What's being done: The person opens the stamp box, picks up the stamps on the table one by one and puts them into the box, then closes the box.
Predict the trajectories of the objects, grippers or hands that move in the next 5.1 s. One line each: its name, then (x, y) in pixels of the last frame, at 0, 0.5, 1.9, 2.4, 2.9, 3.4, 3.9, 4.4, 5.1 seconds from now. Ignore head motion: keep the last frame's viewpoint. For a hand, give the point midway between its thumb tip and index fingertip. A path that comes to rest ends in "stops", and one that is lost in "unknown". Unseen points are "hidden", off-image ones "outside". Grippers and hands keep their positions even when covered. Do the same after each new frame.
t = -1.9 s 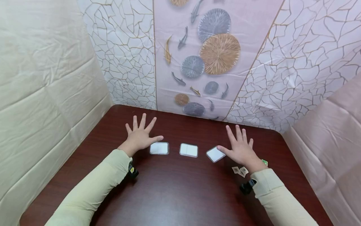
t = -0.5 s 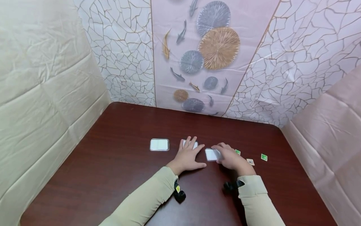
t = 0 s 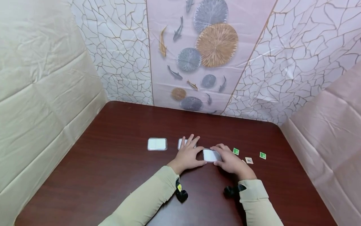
clear plastic box lid: (212, 155) (216, 140) (211, 137) stops
clear plastic box lid: (187, 144) (187, 144) (187, 144) (188, 146) (188, 152) (189, 151) (195, 146) (193, 135) (189, 135)
white stamp box base: (187, 145) (187, 145) (187, 145) (188, 146) (188, 152) (188, 152) (189, 153) stops
left hand: (208, 154) (208, 154) (197, 144) (186, 145) (186, 152) stops
right hand: (215, 154) (219, 140) (211, 133) (194, 144) (193, 152) (193, 152) (200, 146) (199, 136) (194, 135)

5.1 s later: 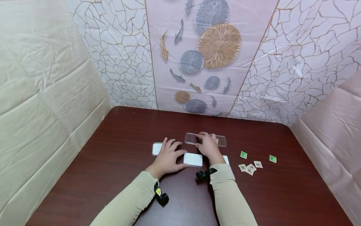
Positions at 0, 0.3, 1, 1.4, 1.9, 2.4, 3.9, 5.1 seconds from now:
clear plastic box lid: (160, 149) (160, 149) (161, 148) (163, 153) (164, 155) (171, 138) (169, 135) (169, 135)
white stamp box base: (160, 149) (160, 149) (161, 149) (163, 154) (164, 156) (164, 157) (169, 157) (165, 156)
left hand: (191, 158) (191, 156) (163, 147) (164, 153) (164, 155) (164, 156) (181, 156) (217, 159)
right hand: (199, 139) (199, 137) (172, 147) (169, 152) (171, 155) (177, 139) (243, 141) (261, 161)

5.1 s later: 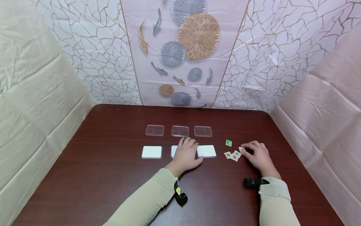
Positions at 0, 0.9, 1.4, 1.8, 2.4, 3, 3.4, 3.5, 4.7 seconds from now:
beige postage stamp: (242, 149) (226, 141) (205, 149) (201, 150) stops
beige postage stamp: (237, 154) (237, 154) (237, 154) (237, 154) (237, 154) (237, 154) (237, 154) (237, 153) (228, 145)
right hand: (244, 148) (231, 140) (209, 144) (203, 146) (226, 142) (240, 151) (239, 152) (240, 152) (231, 143)

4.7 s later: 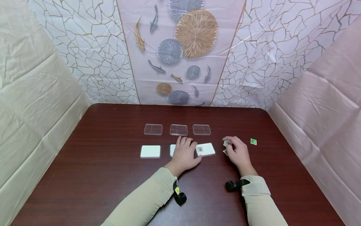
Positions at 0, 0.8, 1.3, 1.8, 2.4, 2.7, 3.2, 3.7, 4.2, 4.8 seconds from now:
beige postage stamp: (227, 143) (211, 148) stops
left hand: (202, 149) (202, 148) (202, 148) (200, 147) (180, 146) (178, 148) stops
right hand: (229, 141) (214, 144) (212, 146) (223, 138) (229, 138) (229, 139) (229, 138) (235, 136) stops

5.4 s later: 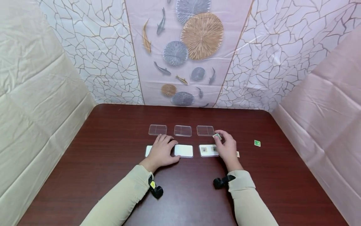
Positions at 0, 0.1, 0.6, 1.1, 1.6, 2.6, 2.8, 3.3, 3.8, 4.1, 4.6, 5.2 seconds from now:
green postage stamp: (217, 136) (209, 138) (179, 149) stops
green postage stamp: (257, 143) (257, 143) (257, 143) (257, 143) (257, 143) (258, 142) (258, 142) (258, 142) (252, 139) (235, 137) (202, 141) (185, 149)
right hand: (218, 134) (211, 136) (183, 144) (180, 147) (182, 144) (262, 141) (261, 141) (260, 141) (255, 136) (240, 134) (207, 138) (188, 145)

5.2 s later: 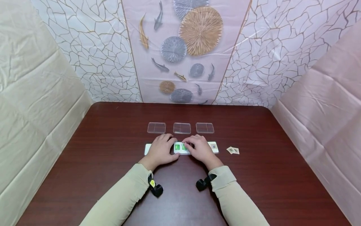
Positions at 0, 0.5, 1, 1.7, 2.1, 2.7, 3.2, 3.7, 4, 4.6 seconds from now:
beige postage stamp: (231, 150) (231, 150) (231, 150) (231, 150) (230, 150) (231, 151) (232, 146) (216, 144) (200, 144) (176, 145)
left hand: (181, 147) (181, 147) (181, 147) (167, 147) (163, 148) (158, 148) stops
right hand: (187, 143) (187, 142) (199, 137) (236, 146) (233, 147) (235, 149) (235, 142) (219, 141) (204, 142) (180, 144)

